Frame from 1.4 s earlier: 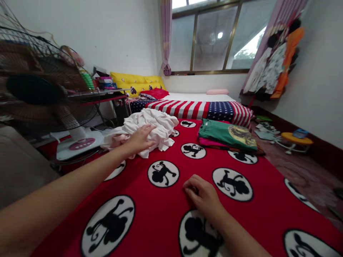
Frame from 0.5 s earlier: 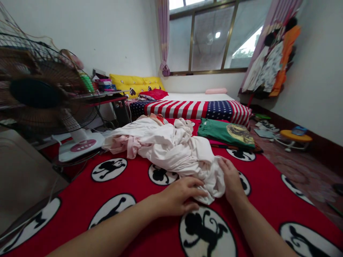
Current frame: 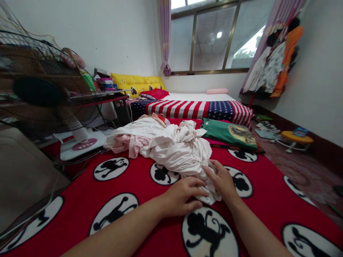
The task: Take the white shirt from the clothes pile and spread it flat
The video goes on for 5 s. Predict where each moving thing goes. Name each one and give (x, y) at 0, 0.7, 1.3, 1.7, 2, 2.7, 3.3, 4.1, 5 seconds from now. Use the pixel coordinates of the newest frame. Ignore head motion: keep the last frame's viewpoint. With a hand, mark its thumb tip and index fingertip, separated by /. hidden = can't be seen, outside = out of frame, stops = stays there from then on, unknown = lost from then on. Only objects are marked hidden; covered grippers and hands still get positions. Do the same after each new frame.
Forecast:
white shirt with pink print: (188, 158) (192, 168) (186, 190) (183, 204) (182, 206) (181, 199) (187, 196) (195, 182) (202, 185)
crumpled white garment: (185, 132) (185, 132) (185, 132) (185, 132) (193, 138) (140, 123) (142, 125) stops
left hand: (203, 208)/(211, 198) (186, 175)/(193, 165) (202, 239)/(204, 241) (196, 166)/(201, 139) (186, 152)/(187, 145) (153, 134)/(151, 124) (168, 159)/(162, 154) (168, 165)/(167, 157) (184, 194)/(182, 178)
right hand: (205, 165)/(205, 161) (207, 184)/(197, 182) (198, 179)/(196, 165) (194, 189)/(202, 197) (194, 186)/(200, 196) (194, 184)/(198, 194) (212, 164)/(214, 173) (188, 190)/(187, 184) (209, 183)/(209, 180)

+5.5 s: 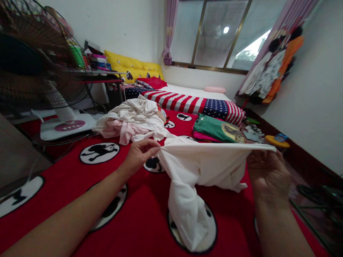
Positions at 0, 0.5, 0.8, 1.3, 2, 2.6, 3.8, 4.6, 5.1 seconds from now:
white shirt with pink print: (196, 168) (184, 167) (183, 160) (190, 161) (180, 155) (179, 192) stops
left hand: (161, 151)/(160, 150) (141, 137)/(138, 133) (163, 180)/(164, 161) (131, 132)/(136, 131) (146, 144)/(149, 143) (151, 162)/(152, 168) (143, 143)/(149, 144) (153, 158)/(159, 155) (156, 159)/(156, 158)
right hand: (268, 151)/(275, 152) (233, 148)/(239, 139) (205, 190)/(199, 168) unknown

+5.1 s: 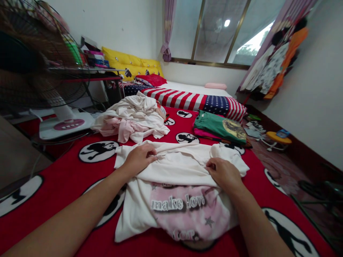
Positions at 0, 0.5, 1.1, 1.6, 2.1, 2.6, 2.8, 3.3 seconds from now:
white shirt with pink print: (180, 187) (181, 186) (180, 190) (180, 180) (179, 192) (178, 192) (178, 193) (180, 177)
left hand: (156, 157)/(156, 156) (150, 138)/(145, 139) (146, 147)/(138, 149) (137, 132)/(137, 133) (143, 154)/(142, 156) unknown
right hand: (207, 167)/(207, 168) (230, 145)/(232, 148) (218, 157)/(222, 162) (233, 145)/(232, 149) (220, 167)/(218, 153) (214, 165)/(214, 154) (222, 161)/(221, 160) (248, 142)/(249, 144)

